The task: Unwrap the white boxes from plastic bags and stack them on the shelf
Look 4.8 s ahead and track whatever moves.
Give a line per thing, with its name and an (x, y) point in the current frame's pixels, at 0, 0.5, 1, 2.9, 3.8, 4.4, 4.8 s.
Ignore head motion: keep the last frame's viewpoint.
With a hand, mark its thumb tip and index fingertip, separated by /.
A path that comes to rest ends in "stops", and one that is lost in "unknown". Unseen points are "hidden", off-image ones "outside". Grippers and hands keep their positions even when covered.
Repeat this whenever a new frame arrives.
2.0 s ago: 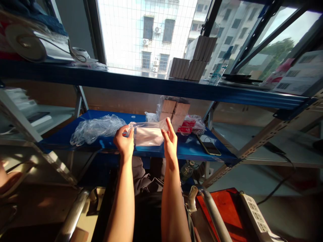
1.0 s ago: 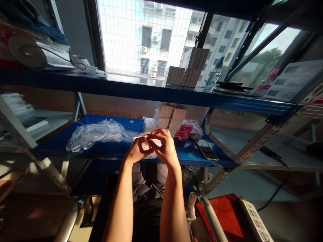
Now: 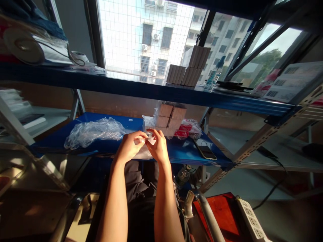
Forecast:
stack of flat white boxes: (144, 151) (144, 152) (146, 147) (149, 118) (151, 123) stops
clear plastic bag: (146, 147) (144, 146) (147, 143) (149, 112) (151, 117) stops
left hand: (145, 141)/(148, 139) (140, 134)/(141, 135) (139, 134)/(137, 137) unknown
right hand: (147, 141)/(147, 131) (143, 135)/(144, 133) (157, 133)/(157, 134) (147, 118)/(152, 110) (152, 127)/(155, 119) (123, 138)/(121, 135) (128, 127)/(127, 126)

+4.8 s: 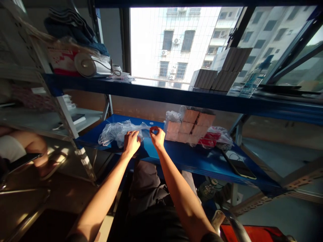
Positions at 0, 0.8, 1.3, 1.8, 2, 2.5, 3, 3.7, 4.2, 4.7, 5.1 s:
clear plastic bag: (142, 130) (168, 145) (171, 149) (164, 144) (166, 144) (166, 149) (162, 145) (166, 145) (168, 147) (168, 149) (170, 151)
left hand: (139, 138)/(141, 132) (167, 144)/(168, 146) (166, 156)/(166, 156) (158, 155)/(154, 137) (160, 157)/(157, 136) (155, 157)/(163, 139) (150, 152)/(154, 142) (158, 148)/(161, 147) (157, 145)/(164, 147) (158, 152)/(157, 149) (161, 155)/(166, 148)
right hand: (151, 131)/(150, 130) (184, 140)/(184, 135) (183, 144)/(182, 137) (183, 148)/(185, 133) (181, 147)/(182, 129) (172, 151)/(169, 142) unknown

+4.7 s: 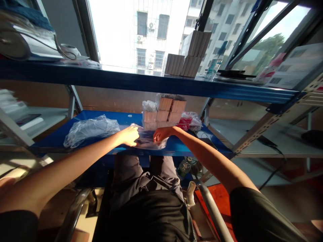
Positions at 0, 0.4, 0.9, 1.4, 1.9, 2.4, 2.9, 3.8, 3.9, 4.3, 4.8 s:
stack of flat white boxes: (174, 65) (174, 65) (174, 65) (174, 65) (171, 66) (172, 67) (174, 47) (149, 133) (148, 133) (151, 133) (150, 131)
left hand: (136, 144)/(135, 141) (139, 145)/(144, 138) (142, 135)/(145, 133) (153, 64)/(156, 66) (162, 73)/(162, 58) (163, 55)/(161, 55) (168, 26)/(160, 33) (144, 132)/(138, 121) (143, 134)/(138, 121) (146, 143)/(140, 124) (140, 139)/(137, 120)
right hand: (159, 143)/(155, 142) (154, 137)/(152, 131) (155, 136)/(151, 130) (170, 80)/(165, 80) (169, 58)/(171, 55) (166, 53)/(181, 41) (203, 29)/(199, 32) (158, 136)/(162, 118) (158, 140)/(164, 117) (161, 143)/(164, 121) (158, 137)/(164, 118)

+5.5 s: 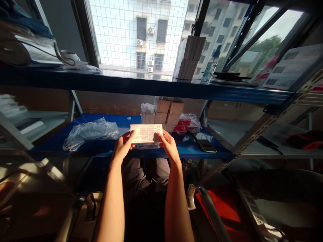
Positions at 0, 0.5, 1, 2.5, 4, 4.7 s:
stack of flat white boxes: (146, 134) (147, 132) (147, 136) (150, 146) (148, 149) (144, 153)
clear plastic bag: (146, 145) (146, 145) (144, 144) (150, 145) (144, 147) (141, 152)
right hand: (158, 133)/(156, 129) (155, 139)/(157, 128) (158, 140)/(158, 136) (155, 137)/(152, 138) (151, 134)/(153, 135) (147, 142)/(146, 137)

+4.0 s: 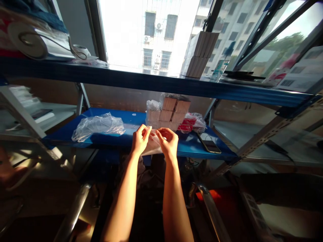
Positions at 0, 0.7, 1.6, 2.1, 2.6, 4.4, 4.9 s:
stack of flat white boxes: (152, 145) (148, 149) (153, 139) (152, 139) (150, 139) (147, 121) (155, 107)
clear plastic bag: (152, 140) (149, 144) (153, 134) (151, 135) (150, 134) (146, 114) (155, 102)
left hand: (152, 128)/(149, 134) (154, 133)/(151, 134) (154, 119)/(152, 122) (143, 129)/(140, 133) (143, 127)/(140, 132) (141, 118)/(138, 114) unknown
right hand: (156, 130)/(158, 132) (151, 138)/(151, 133) (155, 121)/(153, 122) (159, 128)/(160, 132) (159, 124)/(159, 129) (142, 130)/(151, 115) (157, 104)/(159, 98)

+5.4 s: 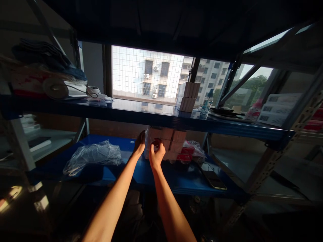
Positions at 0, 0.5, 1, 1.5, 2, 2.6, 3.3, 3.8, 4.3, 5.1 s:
clear plastic bag: hidden (113, 154) (111, 159) (125, 153) (141, 168) (132, 167) (141, 171) (143, 167) (144, 169) (141, 169)
left hand: (144, 135)/(147, 132) (120, 159)/(122, 160) (106, 165)/(109, 160) (119, 156)/(122, 154) unknown
right hand: (154, 143)/(154, 138) (129, 168)/(127, 168) (116, 158)/(117, 160) (142, 146)/(138, 148) (159, 166)/(153, 162) (141, 170)/(137, 165) (155, 178)/(149, 166) unknown

